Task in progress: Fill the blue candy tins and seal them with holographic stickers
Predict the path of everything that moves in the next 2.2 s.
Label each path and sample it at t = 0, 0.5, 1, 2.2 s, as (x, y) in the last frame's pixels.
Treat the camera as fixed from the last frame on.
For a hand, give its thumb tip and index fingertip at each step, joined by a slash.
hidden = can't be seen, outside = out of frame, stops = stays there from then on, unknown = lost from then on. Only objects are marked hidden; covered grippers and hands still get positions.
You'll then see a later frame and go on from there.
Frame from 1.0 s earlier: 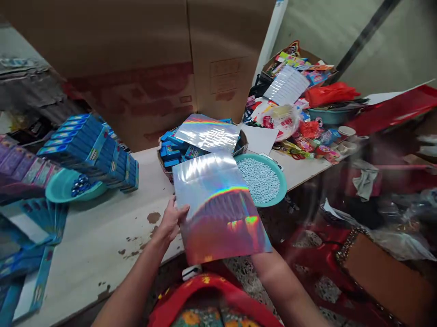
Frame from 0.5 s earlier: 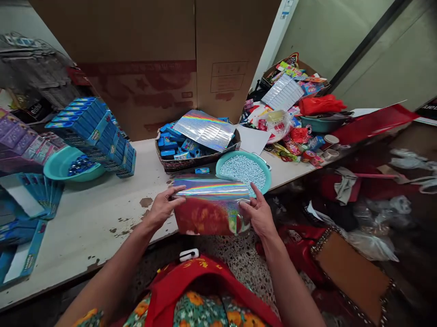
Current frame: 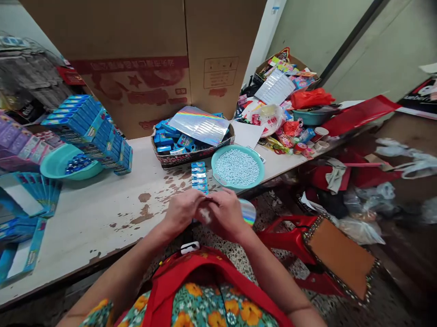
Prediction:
holographic sticker sheet: (222, 213) (180, 212) (155, 212) (163, 193)
left hand: (202, 197)/(204, 199) (163, 197)/(164, 200) (140, 200)/(142, 200) (177, 180)/(181, 178)
right hand: (208, 202)/(205, 199) (208, 198)/(206, 201) (180, 200)/(177, 200) (183, 182)/(185, 184)

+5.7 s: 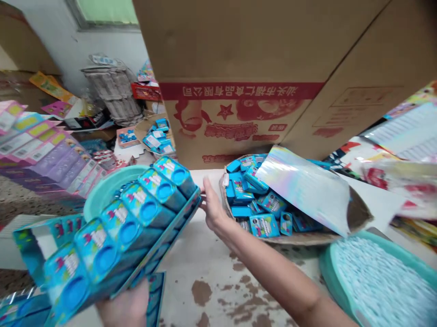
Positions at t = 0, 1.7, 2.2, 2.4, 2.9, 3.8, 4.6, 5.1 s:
tray of blue candy tins: (116, 227) (339, 300) stops
tray of blue candy tins: (154, 250) (343, 313) stops
right hand: (205, 179)/(190, 189) outside outside outside outside outside outside outside

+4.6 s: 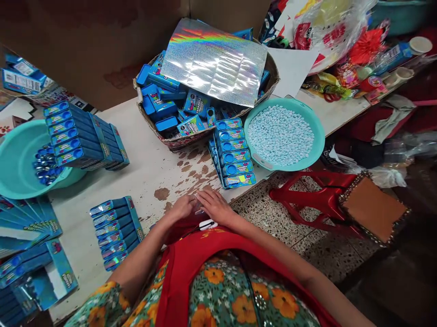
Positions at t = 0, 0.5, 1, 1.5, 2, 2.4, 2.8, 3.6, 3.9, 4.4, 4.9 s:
holographic sticker sheet: (190, 223) (194, 215) (200, 208) (200, 208) (184, 222) (187, 219) (196, 208) (196, 208) (196, 208) (196, 208) (183, 220)
left hand: (198, 201)/(197, 207) (206, 204)/(209, 193) (225, 167)/(224, 163) (206, 189)/(202, 186) (189, 203)/(188, 209) (201, 208)/(204, 199) (215, 178)/(216, 170) (222, 154)/(220, 164) (220, 155)/(221, 163) (201, 192)/(198, 190) (184, 203)/(184, 209)
right hand: (202, 207)/(194, 198) (212, 203)/(213, 205) (240, 164)/(242, 164) (249, 171)/(255, 159) (201, 209)/(192, 203) (204, 202)/(205, 203) (236, 167)/(238, 172) (238, 152)/(242, 151) (240, 151)/(244, 151) (238, 160)/(245, 149) (197, 209)/(186, 202)

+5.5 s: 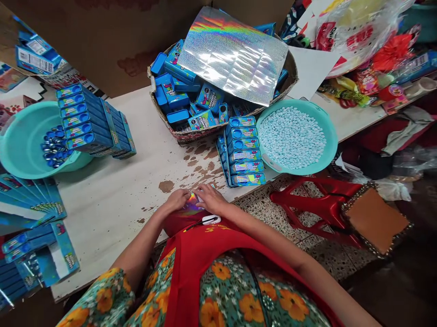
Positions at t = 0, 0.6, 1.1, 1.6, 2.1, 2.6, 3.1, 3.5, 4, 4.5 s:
holographic sticker sheet: (190, 212) (189, 211) (190, 210) (188, 211) (200, 206) (200, 206) (200, 206) (186, 212) (184, 212) (194, 209)
left hand: (190, 196)/(189, 201) (190, 195)/(188, 200) (191, 195)/(188, 199) (190, 193)/(189, 197) (225, 177)/(221, 186) (235, 143)/(235, 138) (208, 168)/(206, 166) (183, 202)/(182, 208) (182, 199)/(180, 205) (204, 188)/(202, 197)
right hand: (199, 205)/(193, 192) (199, 203)/(197, 197) (197, 202)/(191, 191) (196, 202)/(197, 202) (232, 172)/(230, 173) (250, 139)/(251, 140) (266, 149)/(266, 138) (191, 203)/(185, 198) (196, 206)/(193, 205) (209, 183)/(210, 185)

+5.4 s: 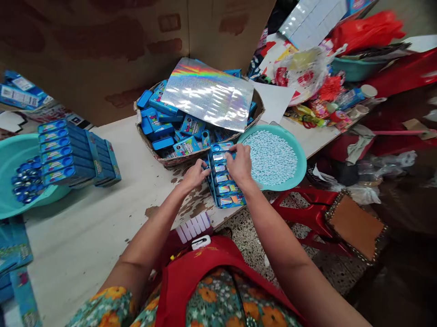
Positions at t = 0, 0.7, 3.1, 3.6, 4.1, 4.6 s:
holographic sticker sheet: (183, 235) (170, 242) (166, 248) (173, 245) (173, 241) (188, 237)
tray of blue candy tins: (226, 174) (226, 174) (121, 216) (98, 231) stops
left hand: (209, 171)/(207, 167) (165, 232)/(161, 238) (115, 209)/(122, 202) (126, 235)/(120, 224) (158, 233)/(159, 234) (163, 225)/(166, 219)
right hand: (231, 154)/(231, 150) (179, 240)/(170, 231) (137, 218)/(141, 196) (166, 237)/(163, 233) (173, 241)/(170, 240) (170, 229)/(169, 231)

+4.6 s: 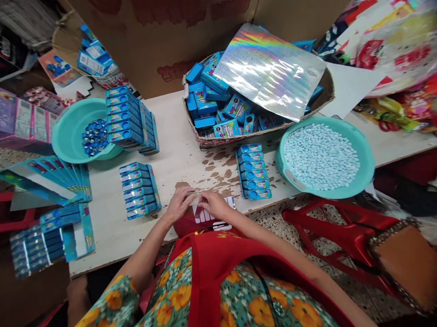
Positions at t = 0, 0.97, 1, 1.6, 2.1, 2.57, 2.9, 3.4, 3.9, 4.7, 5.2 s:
holographic sticker sheet: (199, 217) (199, 217) (199, 217) (199, 217) (196, 217) (194, 219) (223, 213) (223, 213) (223, 213) (196, 215) (196, 216)
left hand: (194, 199)/(196, 194) (253, 195)/(250, 191) (252, 195)/(250, 191) (251, 196)/(247, 189) (191, 215)/(188, 216) (188, 205)/(183, 211) (194, 199)/(194, 193) (248, 186)/(247, 183) (248, 187)/(247, 184) (182, 209)/(180, 213) (182, 206)/(180, 210)
right hand: (200, 204)/(199, 205) (266, 191)/(269, 191) (267, 191)/(270, 191) (263, 192)/(265, 188) (218, 199)/(215, 193) (197, 222)/(190, 214) (199, 204)/(200, 205) (257, 184)/(257, 186) (264, 182)/(267, 178) (188, 219)/(183, 206) (191, 226)/(189, 218)

